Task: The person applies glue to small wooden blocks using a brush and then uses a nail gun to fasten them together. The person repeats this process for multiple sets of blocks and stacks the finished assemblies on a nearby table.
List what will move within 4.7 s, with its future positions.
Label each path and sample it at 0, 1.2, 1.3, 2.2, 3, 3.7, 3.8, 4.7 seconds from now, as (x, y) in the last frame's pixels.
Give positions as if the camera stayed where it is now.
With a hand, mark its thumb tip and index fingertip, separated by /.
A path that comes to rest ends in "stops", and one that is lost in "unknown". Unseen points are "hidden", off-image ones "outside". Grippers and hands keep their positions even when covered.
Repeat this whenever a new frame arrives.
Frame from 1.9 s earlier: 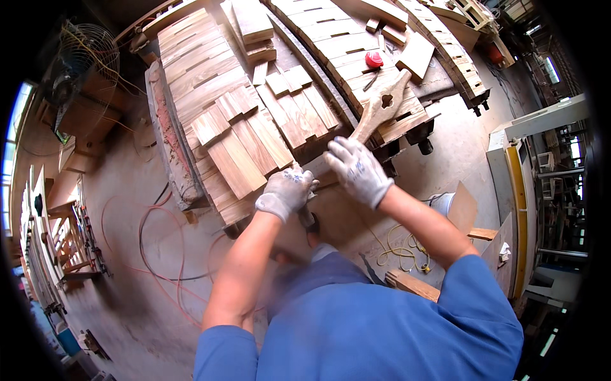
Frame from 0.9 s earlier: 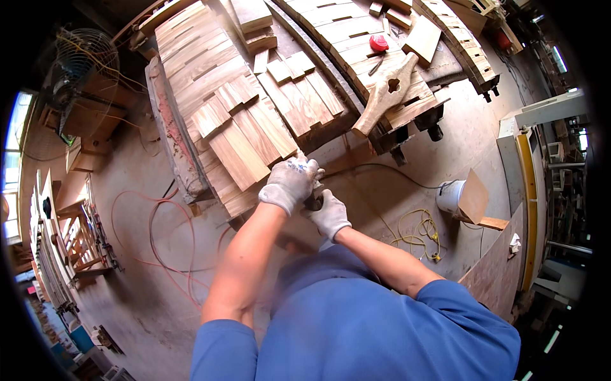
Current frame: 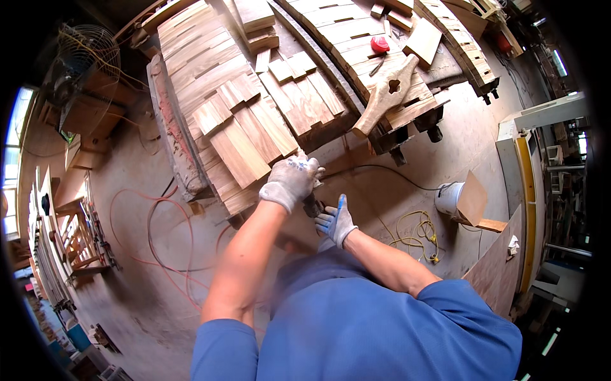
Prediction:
long thick wooden block: (169, 12) (169, 12) (169, 12) (169, 12) (169, 12) (186, 7) (185, 7) (179, 8)
left hand: (320, 172)/(307, 171) (218, 274)/(221, 275) (218, 282)/(221, 283) (164, 216)/(167, 211) (165, 54)/(165, 46) (184, 15)/(184, 5) (183, 14)/(183, 6) (188, 29)/(190, 22)
right hand: (339, 191)/(318, 205) (294, 219)/(282, 234) (300, 215)/(284, 222) (318, 219)/(303, 208) (278, 271)/(270, 266) (181, 124)/(189, 118) (184, 116)/(193, 108) (186, 128)/(207, 112)

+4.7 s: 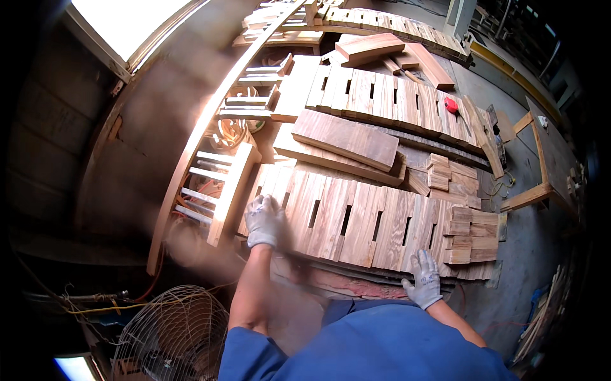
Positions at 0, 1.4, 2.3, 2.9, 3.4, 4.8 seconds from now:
left hand: (280, 210)/(272, 201) (269, 216)/(256, 205) (315, 233)/(310, 221) (280, 243)/(287, 249) (290, 219)/(282, 209) (291, 220)/(284, 213)

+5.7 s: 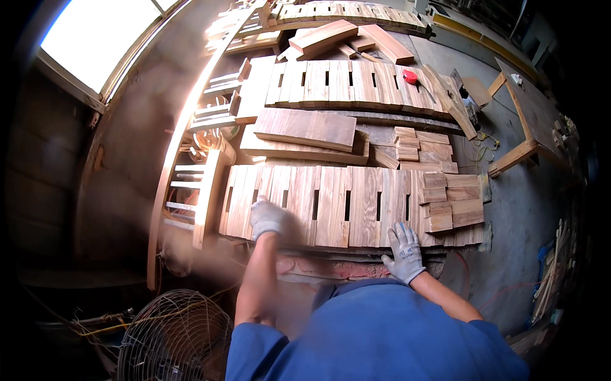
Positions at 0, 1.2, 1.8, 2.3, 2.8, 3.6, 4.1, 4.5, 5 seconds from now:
short wooden block: (264, 190) (399, 156) (429, 135) stops
short wooden block: hidden hidden hidden (287, 192) (293, 196) (394, 170) (416, 146) stops
short wooden block: hidden hidden hidden hidden hidden hidden (308, 195) (304, 198) (374, 210)
left hand: (280, 209)/(264, 206) (303, 217)/(291, 208) (285, 216)/(281, 219) (290, 216)/(281, 219) (296, 213)/(286, 216) (321, 222)/(307, 207) (307, 216)/(293, 216) (298, 211)/(299, 220) (355, 242)/(347, 234)
right hand: (385, 259)/(392, 230) (390, 155)/(383, 160) (338, 240)/(341, 228) (368, 257)/(371, 243) (376, 260)/(379, 238) (394, 162)/(387, 171) (371, 173)/(371, 173) (356, 232)/(357, 230) (354, 227)/(352, 228)

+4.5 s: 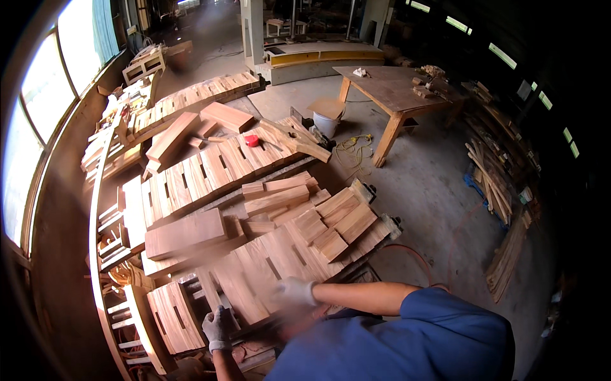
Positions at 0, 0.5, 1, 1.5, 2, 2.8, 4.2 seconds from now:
short wooden block: (211, 293) (258, 279) (273, 201) (271, 185) stops
short wooden block: hidden (229, 285) (229, 285) (222, 285) (281, 270) (294, 236) (270, 197)
left hand: (219, 304)/(224, 311) (272, 307)/(264, 303) (248, 293)/(236, 297) (240, 297)/(232, 296) (283, 305)/(265, 286) (280, 316)/(263, 306) (304, 324)/(292, 315)
right hand: (273, 296)/(274, 294) (263, 296)/(265, 296) (276, 189)/(272, 197) (263, 277)/(266, 282) (272, 291)/(270, 288) (276, 242)/(277, 249) (343, 228)/(340, 207)

